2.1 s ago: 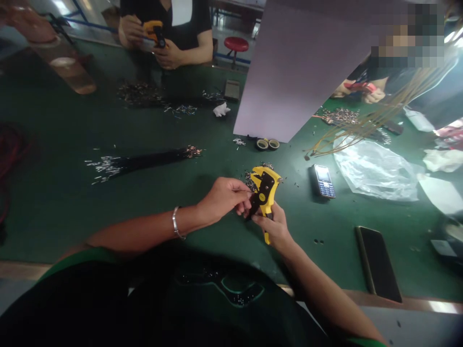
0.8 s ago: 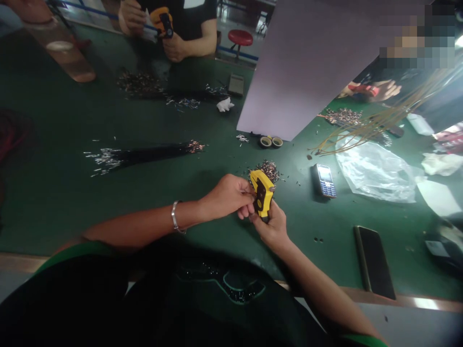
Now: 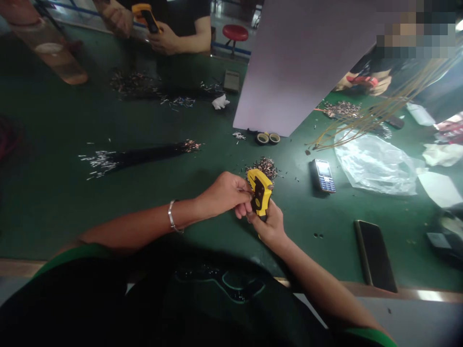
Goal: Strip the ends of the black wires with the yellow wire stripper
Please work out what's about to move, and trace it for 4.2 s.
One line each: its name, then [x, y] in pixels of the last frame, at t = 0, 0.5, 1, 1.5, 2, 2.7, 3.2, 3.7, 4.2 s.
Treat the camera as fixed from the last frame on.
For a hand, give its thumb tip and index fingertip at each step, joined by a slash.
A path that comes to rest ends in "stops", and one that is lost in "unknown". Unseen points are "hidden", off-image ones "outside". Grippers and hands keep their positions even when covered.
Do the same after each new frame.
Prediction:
yellow and black wire stripper: [260, 196] [263, 196] [261, 191] [270, 190] [274, 190] [272, 191] [268, 200] [259, 204] [261, 202]
thin black wire: [250, 194] [254, 194] [248, 191] [252, 191] [242, 176] [239, 139] hidden hidden hidden
left hand: [252, 201]/[255, 202] [252, 200]/[255, 201] [254, 196]/[254, 196] [254, 190]/[253, 192] [244, 175]/[242, 178] [236, 142]/[239, 142] [197, 140]/[200, 141] [138, 147]/[147, 147] [140, 148]/[147, 149]
right hand: [251, 211]/[254, 209] [250, 211]/[253, 210] [251, 209]/[255, 204] [259, 209]/[257, 196] [264, 208]/[261, 194] [262, 209]/[259, 196] [255, 218]/[253, 203] [249, 224]/[246, 204] [250, 223]/[247, 204]

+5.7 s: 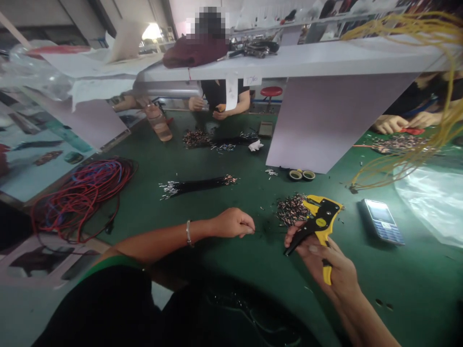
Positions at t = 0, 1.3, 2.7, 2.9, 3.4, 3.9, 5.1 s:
yellow and black wire stripper: [320, 224] [311, 221] [308, 221] [309, 219] [307, 221] [293, 223] [291, 223]
thin black wire: [254, 231] [271, 207] [278, 212] [283, 214] [287, 218] [282, 219] [281, 221]
left hand: [252, 233]/[252, 237] [269, 208]/[272, 209] [277, 213]/[284, 215] [279, 217]/[288, 220] [281, 221]/[290, 231] [283, 221]/[289, 228] [284, 223]/[271, 233]
right hand: [310, 245]/[301, 225] [297, 243]/[296, 222] [296, 246]/[291, 223] [296, 247]/[291, 225] [296, 247]/[292, 232] [291, 247]/[289, 228] [294, 245]/[294, 233]

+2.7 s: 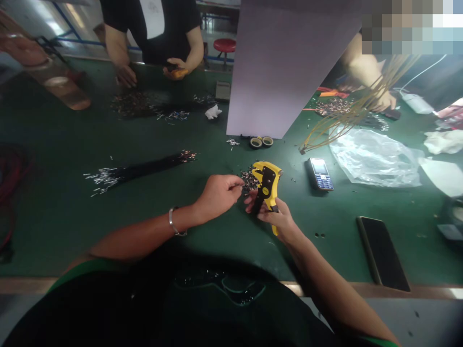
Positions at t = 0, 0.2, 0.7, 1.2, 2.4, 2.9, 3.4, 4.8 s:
yellow and black wire stripper: [267, 189] [268, 187] [266, 189] [255, 194] [253, 194] [251, 194] [252, 192] [249, 186]
thin black wire: [239, 186] [245, 187] [248, 191] [243, 193] [243, 195] [241, 194] [241, 192] [234, 178]
left hand: [239, 187]/[246, 188] [241, 191]/[250, 192] [243, 195]/[252, 202] [245, 195]/[251, 200] [246, 197]/[234, 209] [245, 196]/[243, 207] [245, 194]/[244, 204] [237, 180]/[239, 181]
right hand: [259, 216]/[252, 195] [259, 216]/[253, 196] [258, 216]/[254, 203] [254, 217]/[251, 200] [256, 214]/[256, 203] [255, 214]/[255, 207] [255, 211]/[255, 207] [253, 207]/[252, 203]

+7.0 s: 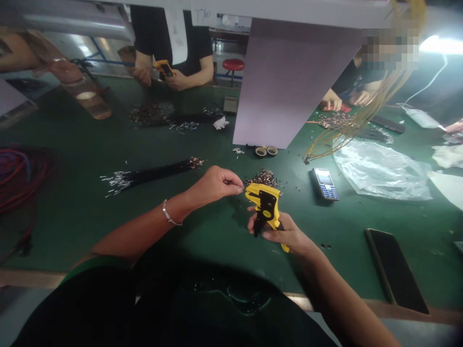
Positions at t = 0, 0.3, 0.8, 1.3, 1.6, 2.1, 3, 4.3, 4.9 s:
yellow and black wire stripper: [266, 210] [265, 210] [267, 209] [268, 209] [267, 210] [266, 209] [265, 210] [260, 209] [258, 206]
right hand: [262, 236]/[249, 212] [260, 236]/[250, 215] [260, 234]/[252, 222] [258, 231]/[253, 221] [258, 231]/[253, 223] [256, 228]/[253, 223] [253, 228]/[252, 225] [248, 223]/[253, 225] [249, 222]/[254, 222]

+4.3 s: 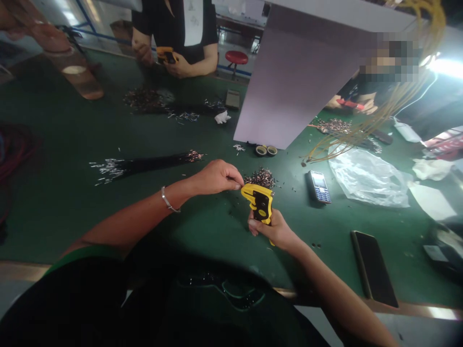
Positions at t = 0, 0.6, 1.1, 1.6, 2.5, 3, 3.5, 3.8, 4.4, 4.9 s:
yellow and black wire stripper: [260, 207] [258, 204] [269, 204] [269, 205] [255, 217] [255, 214] [255, 213] [256, 215] stops
thin black wire: [233, 180] [231, 180] [231, 169] [232, 161] [242, 162] stops
left hand: [238, 187]/[243, 190] [239, 186]/[242, 187] [238, 171]/[239, 174] [243, 166]/[248, 167] [239, 174]/[240, 176] stops
right hand: [248, 221]/[252, 223] [250, 219]/[253, 220] [259, 219]/[261, 218] [258, 220]/[260, 221] [246, 232]/[249, 233] [246, 232]/[250, 232] [249, 232]/[251, 230] [250, 234]/[251, 230] [250, 237]/[250, 231] [248, 242]/[248, 235]

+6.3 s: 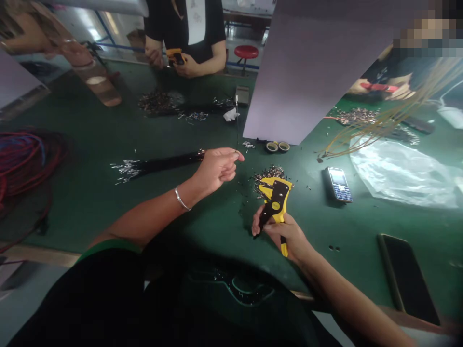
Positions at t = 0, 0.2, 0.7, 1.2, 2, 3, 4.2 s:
yellow and black wire stripper: [276, 204] [278, 201] [272, 189] [274, 188] [289, 183] [282, 201] [273, 197]
thin black wire: [238, 141] [239, 140] [248, 153] [244, 152] [239, 178] [227, 163] [221, 151]
left hand: [242, 156]/[241, 161] [243, 156]/[243, 161] [249, 167]/[253, 171] [250, 167]/[255, 172] [258, 201]/[259, 204] [253, 181]/[254, 180] [246, 165]/[246, 164]
right hand: [266, 227]/[261, 214] [268, 227]/[261, 211] [258, 205]/[258, 197] [255, 204]/[258, 197] [267, 201]/[269, 195] [270, 227]/[263, 215] [270, 221]/[270, 210]

